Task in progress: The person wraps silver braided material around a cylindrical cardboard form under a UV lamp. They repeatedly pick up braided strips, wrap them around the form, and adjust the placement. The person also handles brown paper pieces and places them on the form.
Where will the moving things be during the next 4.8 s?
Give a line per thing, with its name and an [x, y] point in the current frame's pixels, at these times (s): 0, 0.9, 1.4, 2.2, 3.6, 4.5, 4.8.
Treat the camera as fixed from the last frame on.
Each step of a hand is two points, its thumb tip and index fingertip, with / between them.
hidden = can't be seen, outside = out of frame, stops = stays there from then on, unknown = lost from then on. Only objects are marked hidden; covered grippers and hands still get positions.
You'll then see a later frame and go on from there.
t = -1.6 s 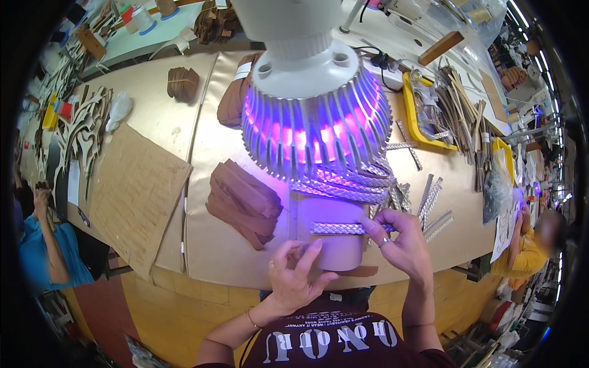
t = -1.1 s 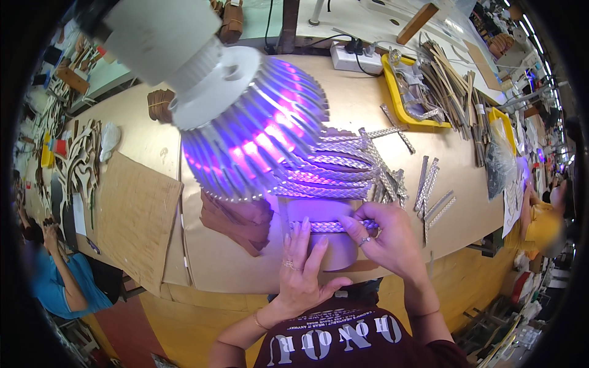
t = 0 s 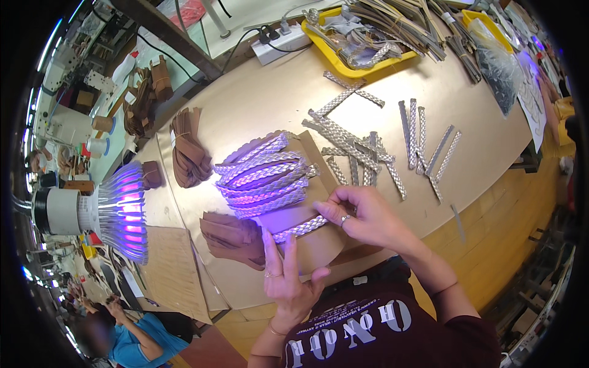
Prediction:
silver braided strip: [302, 228] [299, 230] [297, 229] [284, 183] stops
brown paper strip: hidden hidden hidden hidden [322, 242] [294, 224] [295, 221]
left hand: [332, 267]/[287, 234] [330, 268]/[281, 236] [319, 266]/[276, 240] [283, 271]/[268, 263] [329, 264]/[318, 253] [266, 234]/[270, 225] [268, 227]/[266, 217]
right hand: [317, 208]/[332, 215] [312, 210]/[326, 220] [312, 211]/[325, 216] [376, 203]/[382, 201] [339, 254]/[341, 215] [326, 210]/[339, 177] [328, 208]/[338, 179]

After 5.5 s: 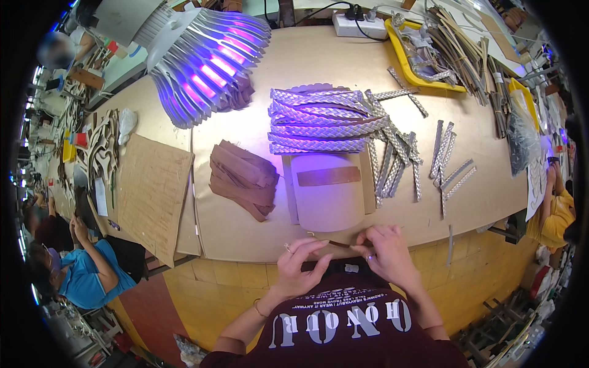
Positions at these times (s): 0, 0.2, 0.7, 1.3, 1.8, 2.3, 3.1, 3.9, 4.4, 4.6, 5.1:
silver braided strip: [457, 174] [457, 174] [457, 174] [457, 174] [447, 173] [487, 186] [319, 123] [332, 171] [331, 185] [329, 186] [325, 179]
brown paper strip: [342, 245] [339, 252] [324, 199] [331, 202] stops
left hand: [326, 253]/[322, 242] [323, 250]/[322, 239] [288, 203]/[290, 205] [265, 226]/[256, 222] [362, 262]/[374, 268] [390, 259]/[401, 239] [302, 162]/[310, 144] [306, 191]/[303, 178] [314, 191]/[308, 172] [310, 190]/[302, 167] [306, 189]/[299, 164]
right hand: [356, 249]/[363, 242] [351, 257]/[354, 249] [357, 197]/[365, 180] [441, 188]/[449, 184] [465, 166]/[471, 166] [486, 216]/[495, 213] [352, 188]/[352, 177] [357, 172]/[359, 166] [346, 185]/[351, 177] [341, 187]/[348, 181] [338, 181]/[345, 178]

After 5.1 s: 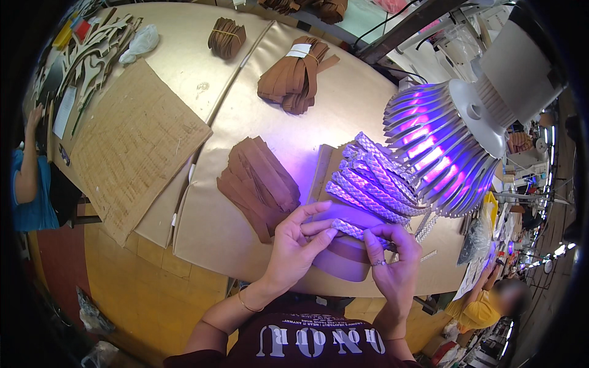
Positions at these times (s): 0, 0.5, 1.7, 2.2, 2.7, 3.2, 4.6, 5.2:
left hand: [332, 231]/[329, 203] [326, 231]/[325, 201] [337, 259]/[346, 238] [322, 249]/[334, 233] [323, 253]/[330, 230] [318, 251]/[329, 230] [324, 255]/[343, 229] [316, 256]/[335, 229]
right hand: [365, 236]/[371, 235] [365, 235]/[371, 234] [389, 246]/[400, 247] [393, 235]/[392, 246] [391, 235]/[389, 248] [379, 228]/[373, 241] [383, 228]/[376, 237] [365, 224]/[361, 233]

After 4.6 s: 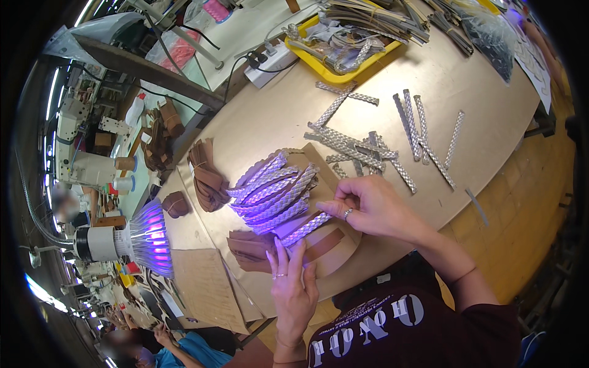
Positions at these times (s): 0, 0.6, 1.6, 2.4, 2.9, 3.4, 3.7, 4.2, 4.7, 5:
silver braided strip: [306, 228] [307, 231] [279, 190] hidden hidden hidden hidden hidden hidden hidden
silver braided strip: [454, 139] [454, 139] [454, 139] [454, 139] [448, 134] [349, 235] [299, 253] [278, 252] [279, 235] [320, 222]
brown paper strip: [321, 247] [321, 247] [321, 247] [301, 226] [308, 233] stops
left hand: [312, 263]/[300, 238] [311, 266]/[299, 241] [298, 261]/[287, 246] [267, 240]/[265, 234] [272, 263]/[269, 255] [314, 266]/[295, 243] [269, 254]/[245, 224] [254, 249]/[251, 238] [258, 249]/[257, 238] [314, 271]/[311, 255]
right hand: [322, 208]/[344, 209] [322, 211]/[340, 212] [326, 174]/[352, 175] [347, 186]/[357, 172] [444, 119]/[454, 116] [371, 255]/[387, 251] [333, 265]/[343, 263] [316, 246]/[324, 221] [314, 220]/[314, 198] [328, 215]/[321, 205]

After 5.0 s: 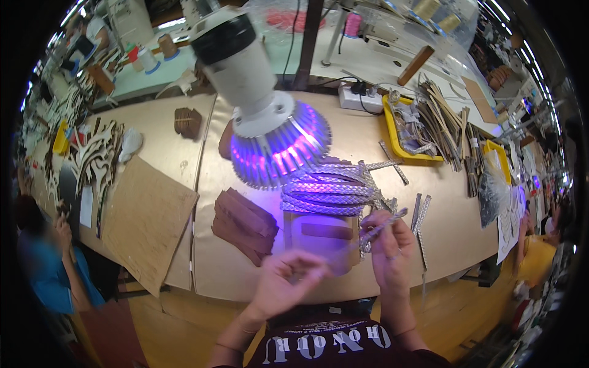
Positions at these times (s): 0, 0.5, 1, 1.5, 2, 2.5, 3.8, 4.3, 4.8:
silver braided strip: [379, 228] [323, 236] [320, 236] [319, 235] [320, 234] [317, 233] [334, 236] stops
left hand: [319, 269]/[322, 255] [314, 237]/[308, 224] [312, 242]/[305, 224] [309, 242]/[301, 221] [306, 241]/[298, 220] [301, 244]/[294, 228] [295, 260]/[306, 241] [297, 255]/[304, 240] [295, 255]/[303, 241]
right hand: [380, 228]/[376, 219] [338, 238]/[338, 228] [335, 236]/[339, 226] [328, 239]/[334, 224] [327, 237]/[335, 223] [323, 235]/[328, 221] [360, 239]/[371, 242] [361, 235]/[367, 244] [353, 232]/[354, 241]

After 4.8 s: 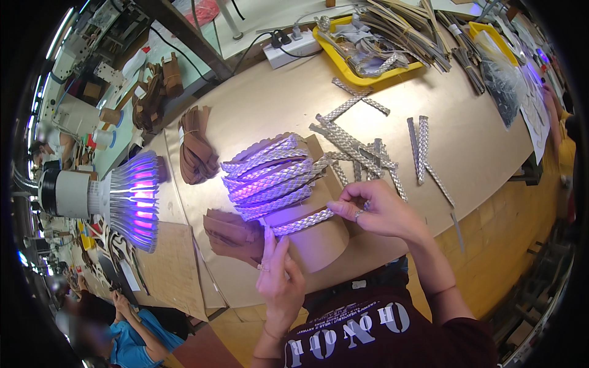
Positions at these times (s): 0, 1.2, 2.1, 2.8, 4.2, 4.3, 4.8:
silver braided strip: [303, 223] [297, 224] [299, 168] hidden hidden hidden hidden
brown paper strip: hidden hidden hidden hidden [191, 258] [193, 271] [207, 271]
left hand: [282, 252]/[282, 236] [281, 257]/[280, 238] [304, 175]/[269, 140] [265, 254]/[259, 245] [177, 268]/[177, 262] [173, 278]/[171, 273] [210, 276]/[201, 274]
right hand: [331, 208]/[344, 211] [320, 211]/[333, 215] [337, 143]/[347, 141] [316, 315]/[314, 300] [269, 280]/[271, 266] [271, 283]/[271, 269] [345, 251]/[333, 243]

